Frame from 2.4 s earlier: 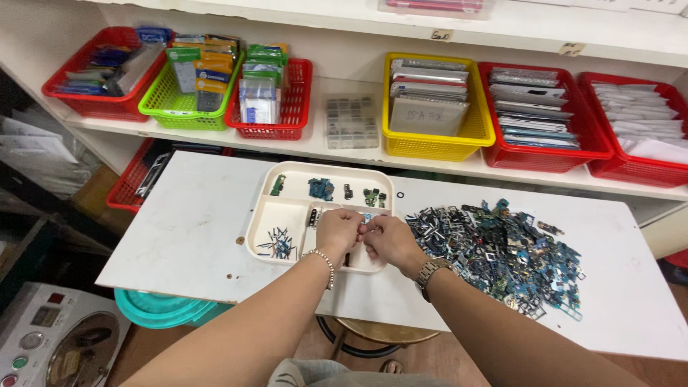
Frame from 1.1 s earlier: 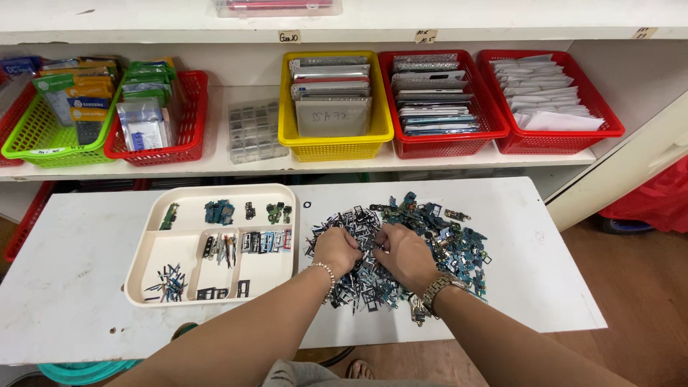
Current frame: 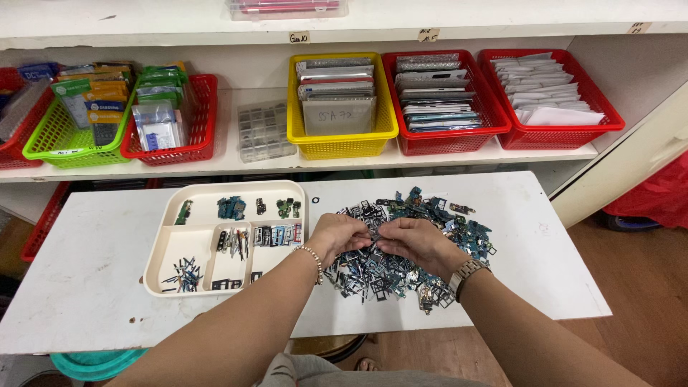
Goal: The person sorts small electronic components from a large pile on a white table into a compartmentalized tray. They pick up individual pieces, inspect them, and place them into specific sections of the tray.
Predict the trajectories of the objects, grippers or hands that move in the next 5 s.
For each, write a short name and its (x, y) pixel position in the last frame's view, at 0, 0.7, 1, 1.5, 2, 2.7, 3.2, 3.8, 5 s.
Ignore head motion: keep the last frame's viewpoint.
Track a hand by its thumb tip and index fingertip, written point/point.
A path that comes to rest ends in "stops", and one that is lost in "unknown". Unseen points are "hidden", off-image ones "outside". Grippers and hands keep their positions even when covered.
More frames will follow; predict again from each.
black SIM card tray: (374, 233) (345, 226) (326, 221) (272, 265) (271, 274) stops
black camera lens cover: hidden hidden hidden hidden hidden hidden (412, 224) (410, 213) (302, 225)
left hand: (365, 230)/(366, 232) (337, 229)/(338, 224) (321, 232)/(322, 224) (249, 257)/(251, 256) (247, 267)/(252, 260) (366, 230)/(365, 231) (400, 231)/(397, 228) (401, 206)/(403, 214) (290, 231)/(296, 231)
right hand: (384, 228)/(380, 232) (349, 225)/(350, 230) (326, 229)/(325, 219) (268, 259)/(270, 256) (261, 266)/(271, 259) (395, 231)/(400, 224) (409, 237)/(421, 226) (415, 223)/(420, 214) (299, 237)/(302, 220)

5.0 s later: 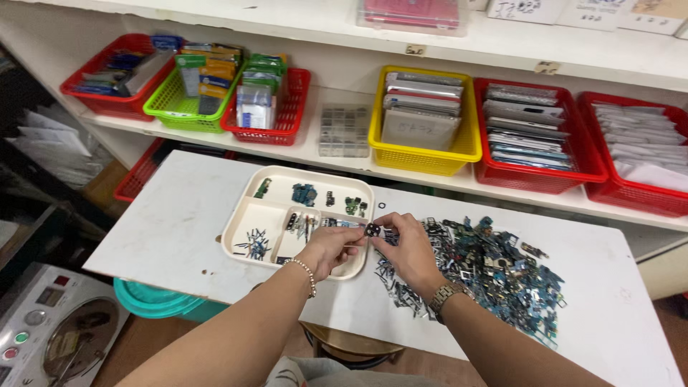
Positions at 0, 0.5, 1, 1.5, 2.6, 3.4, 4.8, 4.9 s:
black camera lens cover: (373, 230) (304, 221) (292, 235) hidden (291, 239) stops
small dark circuit board: hidden hidden hidden hidden (523, 272) (515, 266) (398, 215) (380, 207)
left hand: (360, 233)/(364, 234) (290, 228)/(299, 228) (275, 219)/(281, 225) (316, 222)/(323, 226) (487, 266)/(488, 266) (470, 264)/(470, 260) (390, 222)/(383, 217) (374, 214)/(369, 210)
right hand: (372, 241)/(378, 226) (304, 231)/(306, 216) (292, 246)/(299, 232) (317, 227)/(321, 221) (507, 285)/(522, 280) (508, 278)/(514, 261) (403, 222)/(400, 224) (383, 214)/(382, 217)

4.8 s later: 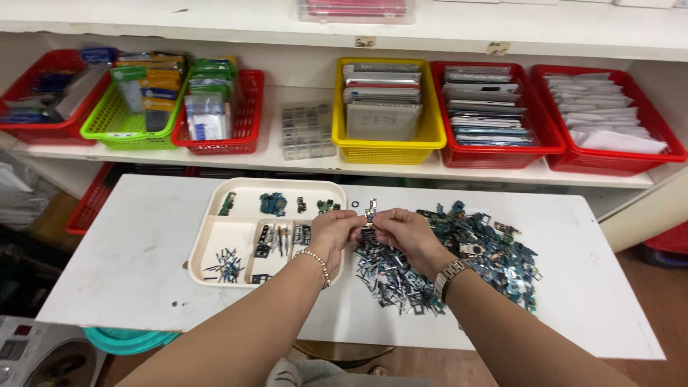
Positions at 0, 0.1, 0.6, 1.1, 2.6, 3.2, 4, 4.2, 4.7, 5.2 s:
small dark circuit board: (371, 213) (353, 207) (303, 209) hidden (305, 205) stops
blue circuit board: hidden hidden hidden hidden (469, 245) (460, 239) (321, 203) (295, 202) (278, 200) (280, 202)
left hand: (364, 221)/(357, 216) (347, 215)/(341, 211) (290, 220)/(294, 217) (313, 209)/(318, 206) (460, 242)/(457, 248) (448, 230)/(449, 230) (311, 205)/(316, 204) (264, 201)/(266, 203) (271, 208)/(268, 201) (277, 201)/(278, 196)
right hand: (377, 220)/(374, 222) (356, 214)/(355, 217) (303, 215)/(313, 204) (320, 211)/(325, 213) (474, 254)/(479, 254) (477, 243)/(471, 248) (325, 206)/(327, 208) (303, 206)/(306, 202) (280, 208)/(286, 201) (282, 203)/(284, 201)

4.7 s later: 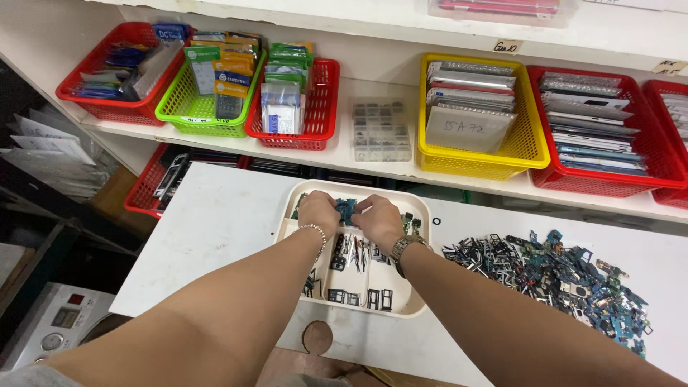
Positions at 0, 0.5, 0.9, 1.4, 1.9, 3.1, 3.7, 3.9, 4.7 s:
silver SIM card tray: hidden hidden hidden hidden hidden hidden (556, 287) (557, 281) (455, 252)
left hand: (338, 216)/(334, 207) (356, 215)/(357, 209) (424, 225)/(423, 220) (510, 252)/(506, 248) (510, 269)/(509, 265) (513, 285)/(515, 280) (540, 287)/(541, 287) (537, 281)/(537, 282) (439, 260)/(442, 261)
right hand: (354, 221)/(359, 212) (361, 217)/(360, 214) (430, 230)/(426, 230) (536, 274)/(531, 267) (567, 296)/(563, 291) (549, 308)/(556, 307) (579, 284)/(568, 287) (592, 282)/(577, 285) (461, 265)/(464, 258)

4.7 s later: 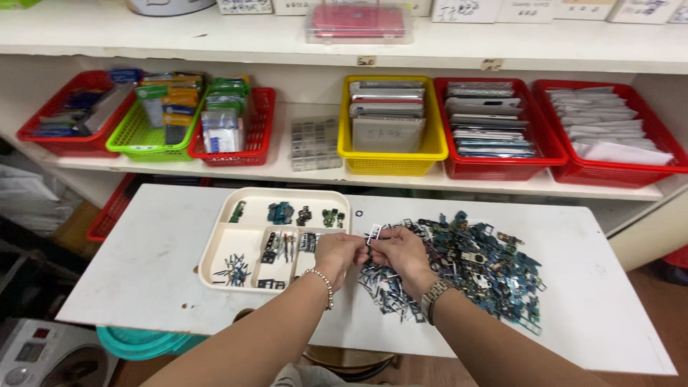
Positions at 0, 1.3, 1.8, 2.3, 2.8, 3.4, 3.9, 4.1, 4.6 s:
thin side button strip: hidden hidden hidden (434, 252) (436, 249) (411, 242) (411, 244) (411, 245) (395, 239)
left hand: (362, 242)/(364, 243) (385, 244)/(393, 244) (410, 270)/(407, 260) (411, 273)/(410, 262) (406, 262)/(405, 263) (405, 244)/(402, 240) (408, 244)/(403, 241) (403, 243)/(403, 241) (387, 239)/(388, 240)
right hand: (375, 242)/(380, 238) (423, 249)/(426, 245) (434, 278)/(435, 258) (436, 271)/(438, 265) (443, 254)/(442, 253) (426, 243)/(415, 241) (423, 243)/(416, 241) (422, 242)/(414, 241) (409, 234)/(397, 234)

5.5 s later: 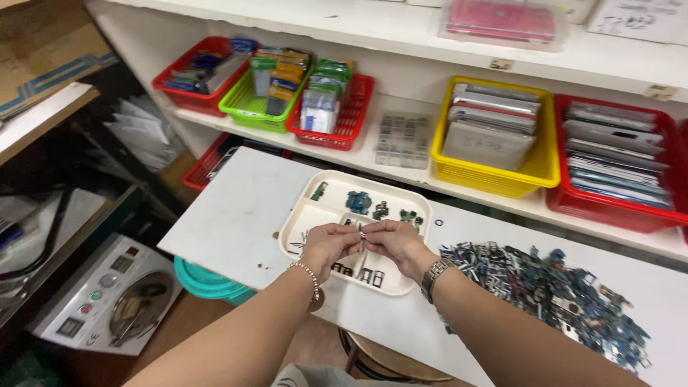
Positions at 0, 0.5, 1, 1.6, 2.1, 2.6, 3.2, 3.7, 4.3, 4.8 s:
thin side button strip: (361, 232) (299, 237) (303, 234) hidden hidden hidden hidden hidden hidden hidden
left hand: (357, 236)/(355, 233) (296, 239)/(294, 238) (294, 233)/(300, 237) (362, 226)/(367, 229) (432, 250)/(431, 247) (445, 256)/(448, 257) (449, 268)/(453, 266) (467, 277)/(469, 277) (475, 274)/(478, 272) (473, 271)/(475, 269)
right hand: (369, 236)/(365, 231) (306, 234)/(305, 232) (309, 227)/(307, 225) (372, 224)/(369, 223) (444, 258)/(444, 252) (494, 273)/(489, 268) (465, 297)/(482, 285) (491, 281)/(489, 285) (495, 278)/(490, 274) (501, 277)/(491, 270)

